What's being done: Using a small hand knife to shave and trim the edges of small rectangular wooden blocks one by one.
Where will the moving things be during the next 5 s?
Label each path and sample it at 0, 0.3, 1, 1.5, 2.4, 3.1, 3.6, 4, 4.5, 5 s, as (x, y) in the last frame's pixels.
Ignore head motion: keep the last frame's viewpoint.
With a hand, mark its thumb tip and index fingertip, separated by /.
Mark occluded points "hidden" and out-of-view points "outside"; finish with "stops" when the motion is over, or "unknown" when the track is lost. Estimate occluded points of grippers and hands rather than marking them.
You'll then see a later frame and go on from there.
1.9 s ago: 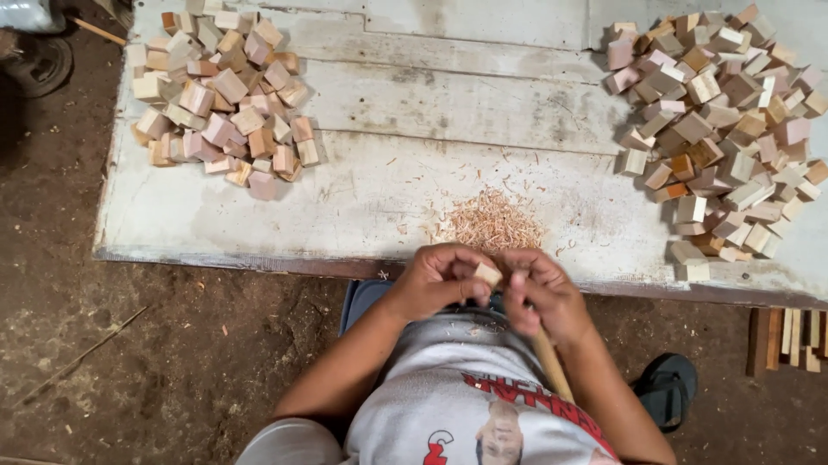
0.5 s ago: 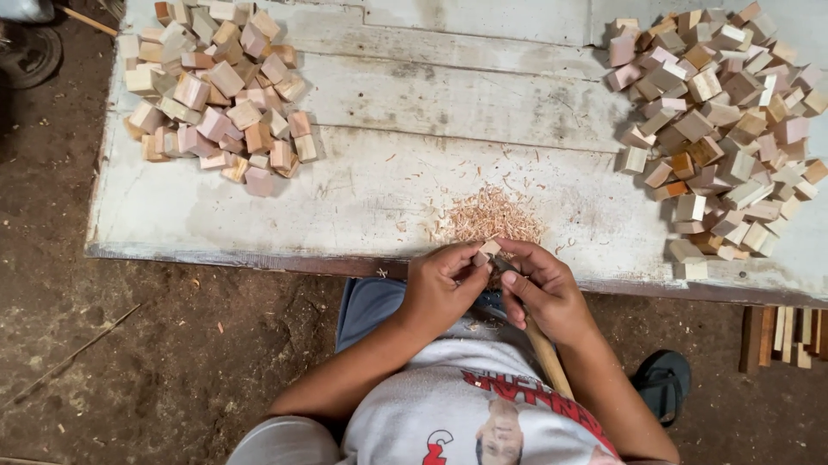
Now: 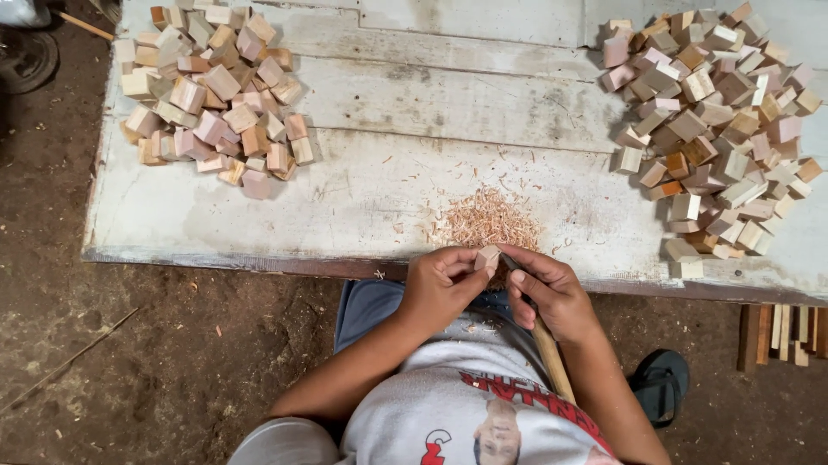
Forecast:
knife with long wooden handle: (545, 341) (573, 328) (530, 351) stops
small pale tan wooden block: (486, 260) (487, 277) (478, 263) (482, 270) (473, 254) (492, 273) (482, 266) stops
left hand: (494, 273)/(486, 252) (485, 288)/(484, 273) (482, 275)/(477, 257) (489, 281)/(482, 264) (482, 270)/(478, 239) (492, 291)/(492, 258) (481, 281)/(481, 251) (477, 263)/(484, 246) (476, 273)/(474, 251) (477, 273)/(479, 248)
right hand: (515, 276)/(503, 248) (554, 259)/(543, 226) (500, 293)/(487, 257) (511, 281)/(499, 258) (507, 284)/(494, 248) (514, 278)/(502, 255) (502, 281)/(488, 257) (514, 275)/(499, 244) (498, 285)/(482, 251) (510, 283)/(492, 246)

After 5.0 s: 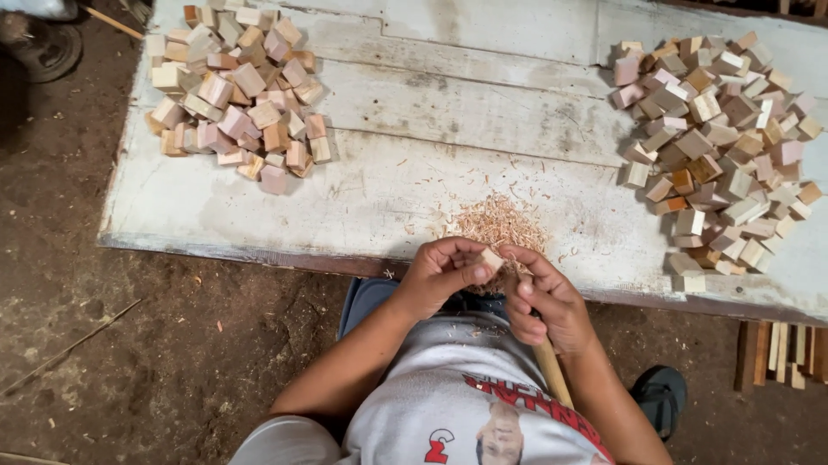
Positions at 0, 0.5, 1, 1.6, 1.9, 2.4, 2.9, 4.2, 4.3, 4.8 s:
knife with long wooden handle: (543, 350) (528, 345) (483, 288) (373, 197) (456, 228) (638, 371) (685, 403) (544, 357) (544, 355) (556, 361)
small pale tan wooden block: (489, 262) (478, 265) (395, 203) hidden hidden hidden hidden hidden hidden hidden
small cream wooden block: (683, 265) (683, 265) (683, 265) (683, 265) (683, 265) (683, 265) (691, 260) (507, 261) (508, 261) (506, 269)
left hand: (488, 274)/(490, 250) (475, 266)/(478, 252) (395, 210)/(379, 189) (250, 118)/(175, 98) (281, 139)/(191, 98) (558, 224)/(556, 178) (679, 271)/(679, 273) (505, 269)/(506, 248) (508, 269)/(506, 247) (508, 283)/(512, 254)
right hand: (519, 284)/(503, 249) (504, 279)/(491, 254) (426, 204)/(412, 176) (262, 88)/(255, 69) (368, 119)/(358, 95) (665, 287)/(654, 259) (737, 331)/(731, 301) (520, 291)/(512, 259) (518, 292)/(515, 258) (541, 295)/(529, 254)

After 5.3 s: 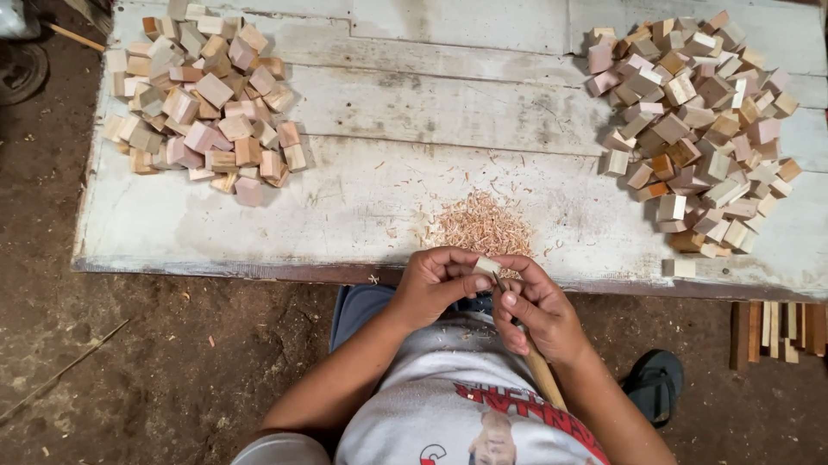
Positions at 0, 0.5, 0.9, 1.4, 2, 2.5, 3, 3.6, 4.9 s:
knife with long wooden handle: (533, 355) (541, 345) (533, 354) (534, 346) (526, 352) (540, 350) (530, 348) (544, 341) (535, 347)
left hand: (485, 284)/(483, 263) (489, 298)/(492, 274) (481, 282)/(475, 256) (481, 273)/(481, 249) (478, 277)/(475, 253) (491, 283)/(489, 257) (480, 273)/(479, 247) (491, 292)/(495, 267) (477, 270)/(471, 239)
right hand: (506, 297)/(493, 263) (520, 275)/(505, 249) (502, 291)/(488, 258) (512, 288)/(499, 254) (495, 295)/(484, 260) (515, 283)/(501, 257) (497, 289)/(485, 257) (519, 270)/(510, 247) (511, 282)/(498, 247)

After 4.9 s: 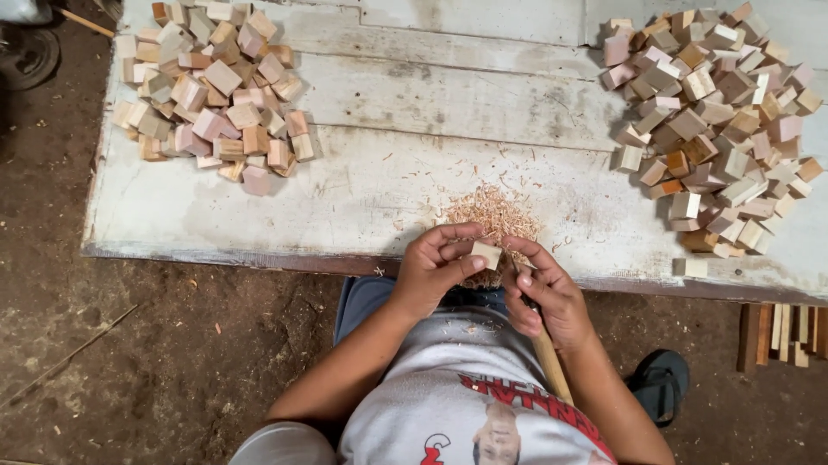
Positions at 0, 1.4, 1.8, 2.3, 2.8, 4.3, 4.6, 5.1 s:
knife with long wooden handle: (542, 342) (528, 345) (535, 340) (538, 343) (531, 348) (531, 349) (528, 354) (535, 349)
left hand: (485, 263)/(479, 232) (481, 267)/(477, 245) (490, 270)/(482, 251) (477, 265)/(485, 242) (485, 270)/(476, 248) (481, 276)/(474, 245) (482, 279)/(480, 249) (487, 278)/(485, 250)
right hand: (520, 277)/(507, 241) (497, 284)/(490, 249) (506, 274)/(495, 252) (517, 289)/(503, 254) (499, 290)/(488, 256) (504, 288)/(488, 261) (497, 295)/(486, 248) (504, 285)/(489, 253)

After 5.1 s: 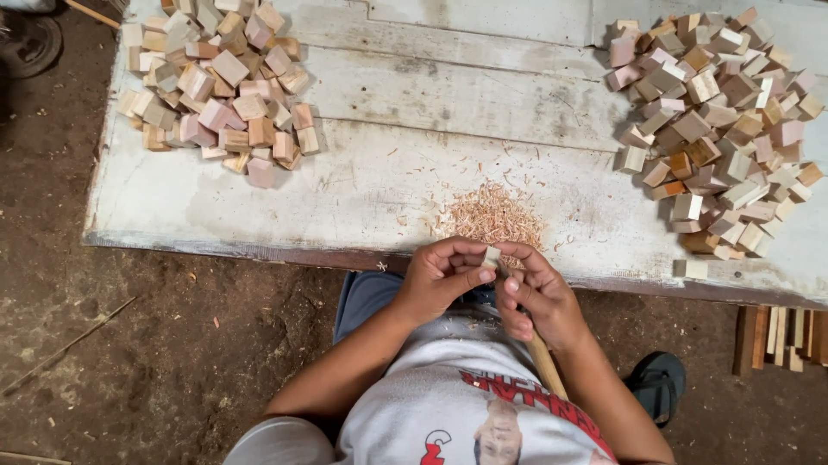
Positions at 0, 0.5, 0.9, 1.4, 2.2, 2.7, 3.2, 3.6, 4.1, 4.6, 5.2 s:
knife with long wooden handle: (538, 346) (545, 342) (533, 347) (537, 349) (535, 330) (417, 213) (465, 236) (605, 346) (619, 359) (618, 349) (544, 329)
small cream wooden block: (490, 258) (493, 262) (484, 259) (486, 267) (483, 275) (243, 112) hidden hidden hidden hidden hidden
small whitish wooden block: (631, 159) (631, 159) (631, 159) (631, 159) (631, 159) (631, 159) (631, 159) (631, 159) (634, 176) (568, 198) (492, 250)
left hand: (491, 275)/(489, 247) (486, 262)/(499, 242) (484, 268)/(483, 245) (487, 279)/(486, 258) (483, 289)/(486, 262) (257, 120)/(239, 110) (264, 110)/(193, 83) (584, 184)/(590, 168) (634, 192)/(632, 169) (567, 213)/(574, 193) (495, 256)/(500, 217)
right hand: (508, 282)/(494, 249) (523, 272)/(513, 236) (504, 288)/(494, 250) (510, 286)/(495, 260) (511, 259)/(502, 237) (314, 109)/(305, 76) (370, 125)/(365, 94) (615, 266)/(604, 235) (634, 284)/(620, 253) (631, 276)/(611, 250) (523, 264)/(506, 248)

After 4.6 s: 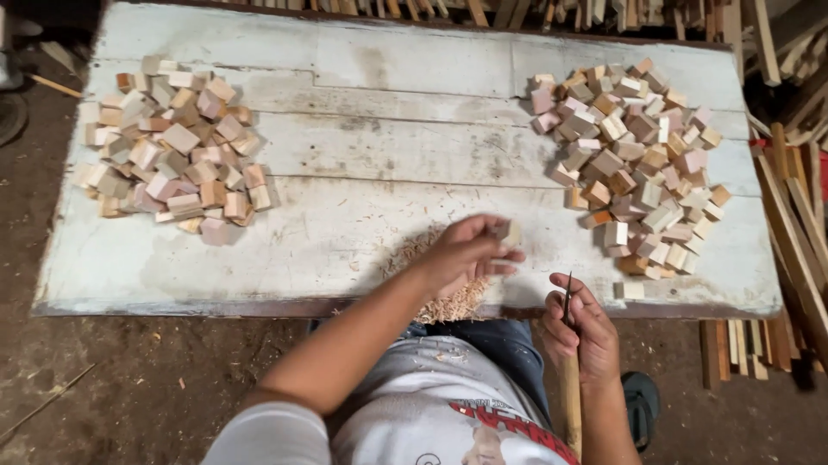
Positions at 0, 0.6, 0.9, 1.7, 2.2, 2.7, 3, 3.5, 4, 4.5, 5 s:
knife with long wooden handle: (571, 372) (499, 359) (498, 364) (502, 363) (487, 373) (492, 367) (485, 367) (481, 370) (484, 369) (489, 370) (503, 365)
small whitish wooden block: (506, 232) (440, 287) (441, 286) (437, 289) (435, 287) (444, 298) (428, 285) (443, 285) (439, 289) (441, 295) (429, 289)
left hand: (505, 246)/(513, 227) (444, 292)/(446, 255) (445, 300)/(443, 266) (440, 301)/(437, 270) (439, 298)/(434, 277) (446, 310)/(441, 289) (442, 305)/(434, 273) (442, 302)/(439, 276) (436, 306)/(435, 280) (437, 310)/(437, 285) (421, 294)/(438, 273)
right hand: (574, 300)/(554, 277) (474, 297)/(458, 282) (471, 304)/(459, 282) (477, 294)/(466, 272) (458, 317)/(445, 275) (464, 306)/(452, 285) (457, 309)/(445, 281) (451, 314)/(440, 269) (454, 314)/(439, 274) (461, 310)/(445, 277) (483, 298)/(467, 262)

